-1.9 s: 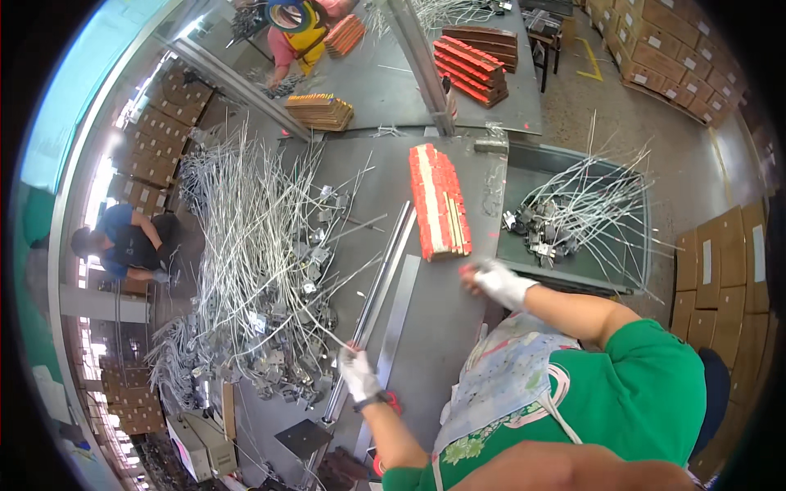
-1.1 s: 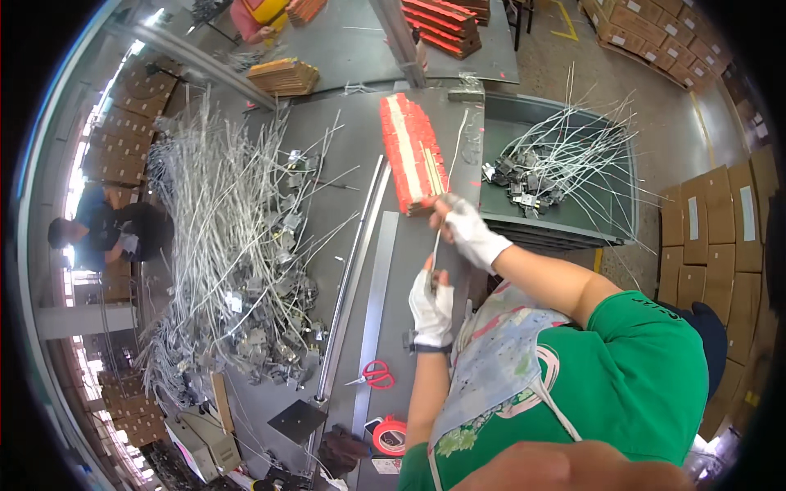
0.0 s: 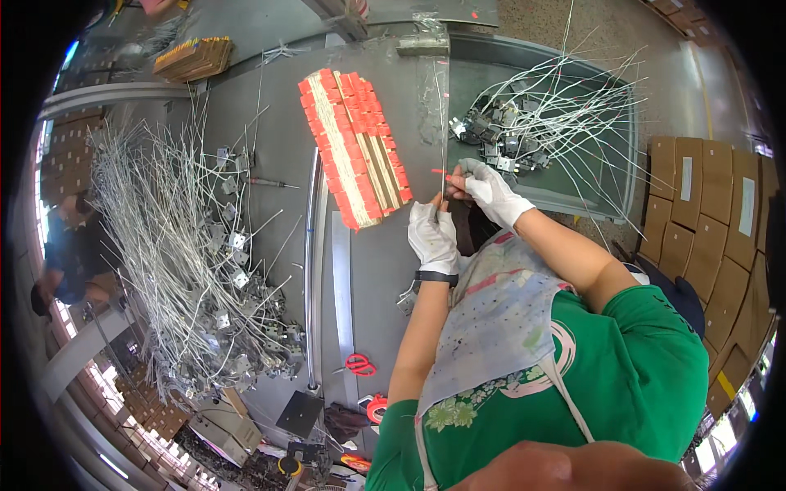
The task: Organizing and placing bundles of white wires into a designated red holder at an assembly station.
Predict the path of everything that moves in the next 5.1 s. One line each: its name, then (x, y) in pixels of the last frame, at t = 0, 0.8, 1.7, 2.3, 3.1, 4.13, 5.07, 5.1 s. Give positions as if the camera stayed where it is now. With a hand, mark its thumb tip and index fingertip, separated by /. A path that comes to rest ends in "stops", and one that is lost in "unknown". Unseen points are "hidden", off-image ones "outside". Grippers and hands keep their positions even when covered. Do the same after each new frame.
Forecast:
white wire with metal bracket: (443, 166) (444, 171) (629, 88) hidden hidden hidden hidden hidden
white wire with metal bracket: hidden hidden hidden (286, 327) (419, 204) (447, 159) (445, 222) (453, 211)
small red sticker: (453, 180) (456, 161) hidden hidden hidden hidden hidden hidden
left hand: (444, 203)/(440, 193) (442, 218)/(437, 208) (296, 304)/(278, 311) (314, 345)/(313, 343) (424, 249)/(415, 229) (447, 193)/(444, 181) (408, 276)/(388, 264) (390, 280)/(368, 269)
right hand: (452, 177)/(455, 179) (448, 178)/(458, 163) (622, 103)/(614, 102) (398, 265)/(395, 248) (415, 159)/(406, 157) (448, 171)/(447, 174) (470, 166)/(477, 129) (503, 143)/(505, 115)

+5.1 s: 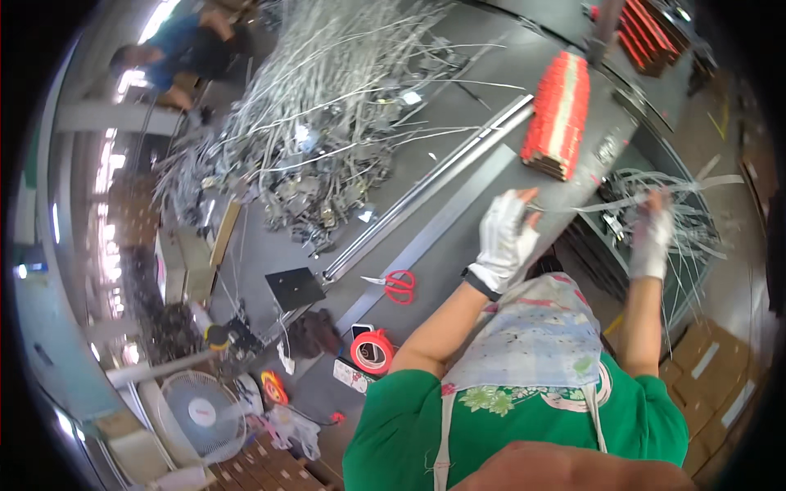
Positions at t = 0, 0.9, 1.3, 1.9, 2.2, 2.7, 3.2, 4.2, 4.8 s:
white wire with metal bracket: hidden (425, 203) (428, 241) (467, 239) (571, 211) (598, 184) (592, 197) (589, 190) (607, 207)
small red sticker: hidden hidden hidden hidden hidden hidden (578, 121) (607, 176) (645, 199)
left hand: (529, 216)/(530, 190) (458, 259)/(442, 243) (456, 317)/(439, 297) (443, 301)/(436, 290) (534, 236)/(539, 223) (577, 210)/(581, 201) (578, 216)/(583, 205) (570, 216)/(575, 202) (564, 223)/(572, 205)
right hand: (650, 193)/(654, 182) (483, 234)/(481, 224) (424, 216)/(419, 214) (498, 177)/(481, 165) (599, 177)/(590, 166) (613, 150)/(615, 145) (580, 120)/(576, 126) (598, 184)/(603, 180) (627, 202)/(641, 190)

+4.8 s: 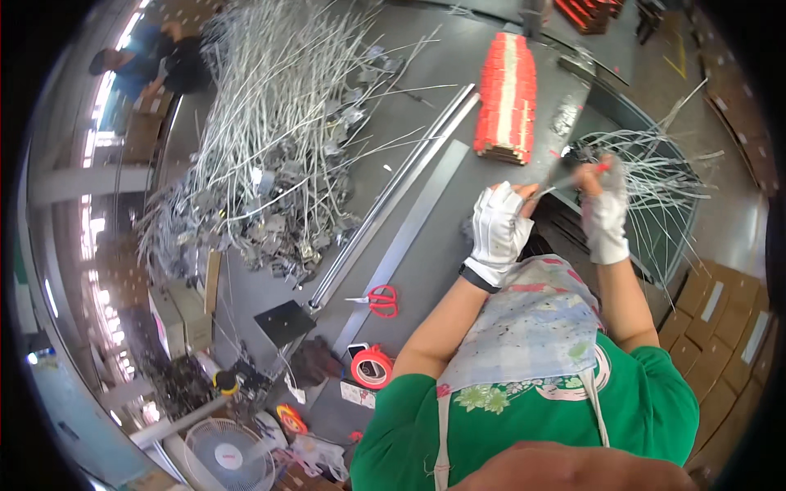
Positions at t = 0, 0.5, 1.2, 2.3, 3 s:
white wire with metal bracket: hidden hidden (435, 241) (544, 168) (550, 163)
small red sticker: (604, 163) (639, 180) (416, 191) (539, 137) (553, 168)
left hand: (523, 208)/(527, 189) (348, 219)/(327, 210) (453, 300)/(444, 293) (536, 195)/(534, 187) (539, 191)/(541, 177)
right hand: (584, 171)/(597, 155) (641, 176)/(635, 178) (424, 205)/(418, 197) (548, 136)/(538, 139) (557, 168)/(555, 170)

